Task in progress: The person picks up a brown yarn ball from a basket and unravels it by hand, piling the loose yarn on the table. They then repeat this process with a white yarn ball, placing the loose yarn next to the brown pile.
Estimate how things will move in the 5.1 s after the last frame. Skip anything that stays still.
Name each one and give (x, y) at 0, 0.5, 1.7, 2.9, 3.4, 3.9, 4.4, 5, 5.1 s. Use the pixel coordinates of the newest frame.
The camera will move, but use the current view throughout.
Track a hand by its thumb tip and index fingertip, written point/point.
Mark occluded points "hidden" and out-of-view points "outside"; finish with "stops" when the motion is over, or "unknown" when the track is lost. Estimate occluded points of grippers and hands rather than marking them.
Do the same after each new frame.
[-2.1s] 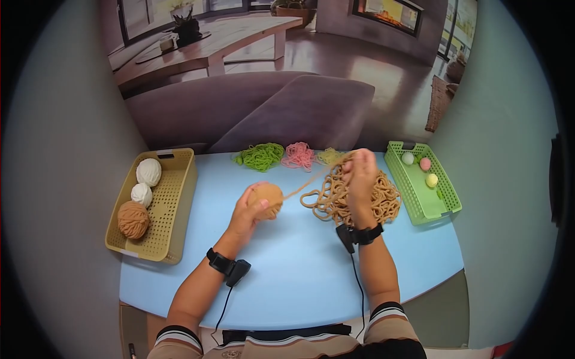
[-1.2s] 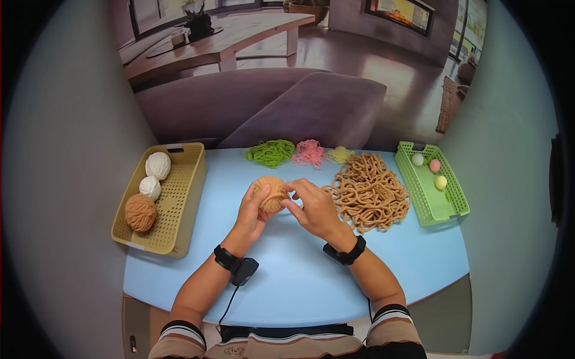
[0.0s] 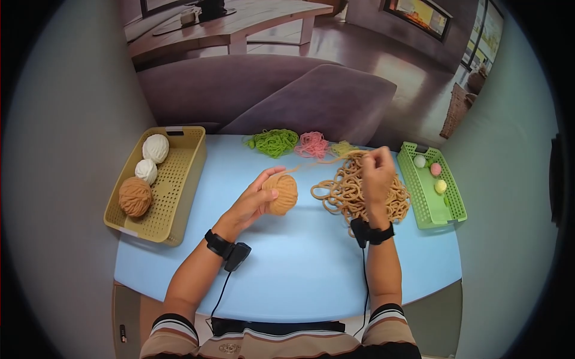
light brown yarn ball: (279, 193) (271, 180) (258, 172) (264, 173) (284, 194) (262, 173) (287, 193) (258, 172) (266, 174)
left hand: (277, 189)/(282, 170) (266, 172)/(270, 159) (251, 163)/(253, 154) (257, 165)/(260, 153) (288, 197)/(289, 171) (257, 167)/(259, 155) (288, 198)/(290, 168) (250, 163)/(254, 155) (256, 167)/(262, 155)
right hand: (368, 155)/(369, 160) (293, 194)/(300, 168) (391, 149)/(393, 141) (370, 153)/(375, 143) (313, 177)/(310, 178) (385, 147)/(380, 144) (303, 190)/(297, 190) (372, 149)/(363, 146) (377, 152)/(373, 144)

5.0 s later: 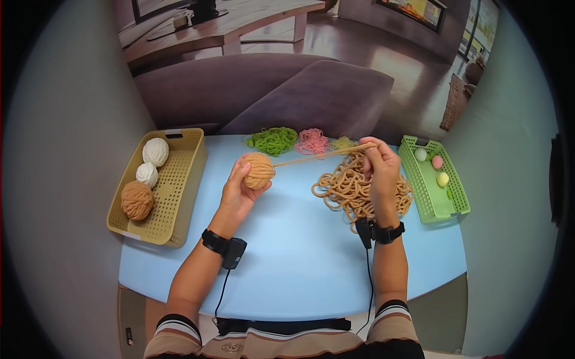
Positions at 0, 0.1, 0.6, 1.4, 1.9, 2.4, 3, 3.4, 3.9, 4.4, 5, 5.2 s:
light brown yarn ball: (257, 171) (264, 173) (285, 192) (284, 188) (290, 197) (264, 173) (280, 188) (274, 180) (276, 180) (262, 173) (260, 173) (270, 177)
left hand: (247, 162)/(252, 154) (254, 166)/(260, 154) (291, 199)/(290, 167) (280, 187)/(286, 166) (290, 199)/(294, 173) (257, 167)/(267, 157) (279, 183)/(285, 168) (269, 174)/(276, 160) (274, 174)/(276, 158) (257, 165)/(259, 155) (254, 165)/(257, 155) (262, 170)/(270, 156)
right hand: (370, 144)/(361, 141) (376, 147)/(372, 139) (307, 185)/(300, 177) (329, 173)/(325, 155) (322, 169)/(316, 174) (368, 149)/(362, 144) (336, 162)/(328, 167) (384, 143)/(377, 142) (358, 152)/(361, 136) (334, 165)/(331, 160) (410, 149)/(410, 140) (359, 154)/(357, 139)

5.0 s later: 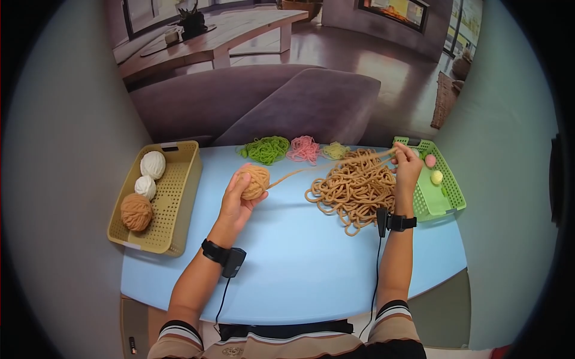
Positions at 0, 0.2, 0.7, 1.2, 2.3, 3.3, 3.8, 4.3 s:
light brown yarn ball: (253, 181) (262, 185) (278, 208) (268, 189) (256, 183) (270, 183) (269, 197) (250, 185)
left hand: (247, 174)/(250, 164) (254, 178)/(261, 165) (285, 205)/(286, 189) (264, 186)/(268, 170) (249, 185)/(262, 164) (259, 184)/(267, 170) (267, 192)/(277, 180) (241, 173)/(255, 172)
right hand: (399, 150)/(399, 141) (348, 158)/(345, 143) (325, 165)/(319, 166) (376, 150)/(374, 148) (348, 152)/(344, 156) (278, 206)/(277, 190) (306, 177)/(300, 180) (397, 141)/(392, 138)

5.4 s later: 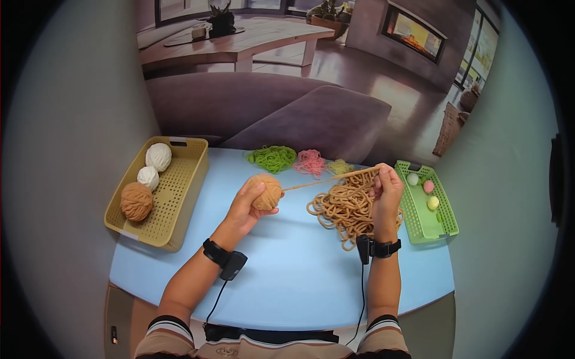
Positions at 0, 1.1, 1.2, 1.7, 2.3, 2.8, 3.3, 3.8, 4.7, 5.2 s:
light brown yarn ball: (265, 192) (264, 190) (270, 196) (267, 194) (280, 213) (267, 195) (281, 210) (267, 196) (275, 202) (288, 216)
left hand: (263, 182)/(268, 175) (264, 185)/(267, 173) (271, 191)/(275, 175) (264, 184)/(268, 175) (289, 211)/(292, 197) (263, 184)/(271, 176) (284, 206)/(292, 191) (265, 185)/(272, 178) (277, 199)/(282, 185) (294, 224)/(299, 194)
right hand: (385, 165)/(376, 167) (338, 181)/(334, 180) (355, 174)/(350, 173) (383, 175)/(386, 165) (339, 182)/(333, 184) (357, 177)/(358, 168) (313, 199)/(309, 203) (379, 168)/(371, 170) (286, 221)/(281, 212) (331, 184)/(326, 187)

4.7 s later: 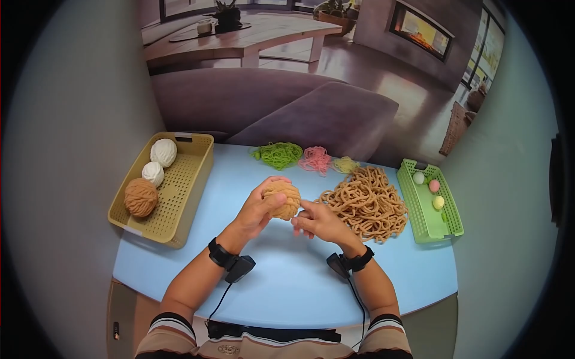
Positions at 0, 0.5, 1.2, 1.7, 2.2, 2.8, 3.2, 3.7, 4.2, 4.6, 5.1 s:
light brown yarn ball: (282, 199) (295, 214) (279, 191) (287, 202) (275, 193) (290, 207) (285, 203) (288, 207) (294, 211) (273, 191) (286, 213)
left hand: (283, 196)/(289, 182) (300, 222)/(306, 191) (276, 191)/(282, 175) (294, 206)/(294, 181) (278, 189)/(281, 181) (289, 210)/(300, 190) (291, 204)/(294, 188) (291, 212)/(296, 187) (304, 220)/(304, 201) (275, 185)/(278, 179) (295, 214)/(298, 192)
right hand: (292, 219)/(287, 210) (338, 181)/(333, 185) (410, 168)/(410, 162) (296, 218)/(294, 211) (383, 168)/(374, 172) (320, 202)/(314, 177) (344, 185)/(337, 188) (396, 168)/(390, 166) (302, 213)/(295, 194) (320, 201)/(322, 199) (375, 170)/(372, 172)

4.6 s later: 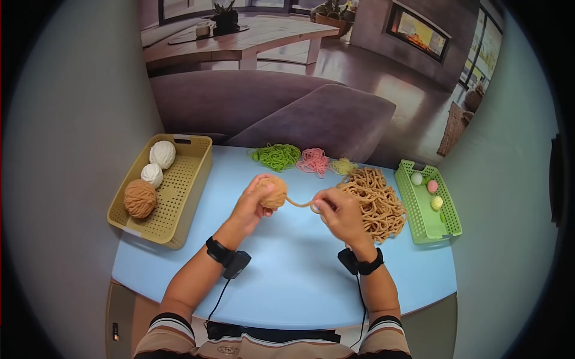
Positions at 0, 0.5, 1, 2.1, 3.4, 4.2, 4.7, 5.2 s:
light brown yarn ball: (270, 192) (284, 213) (268, 189) (277, 194) (277, 195) (285, 208) (276, 199) (282, 197)
left hand: (273, 186)/(275, 180) (292, 214)/(296, 193) (267, 181)/(269, 176) (278, 190)/(281, 178) (271, 186)/(282, 177) (287, 199)/(293, 192) (282, 193)/(283, 179) (288, 195)/(286, 175)
right hand: (317, 201)/(319, 200) (371, 171)/(369, 172) (406, 170)/(408, 162) (383, 167)/(375, 165) (380, 170)/(374, 171) (317, 209)/(312, 214) (385, 169)/(383, 165) (307, 206)/(306, 197)

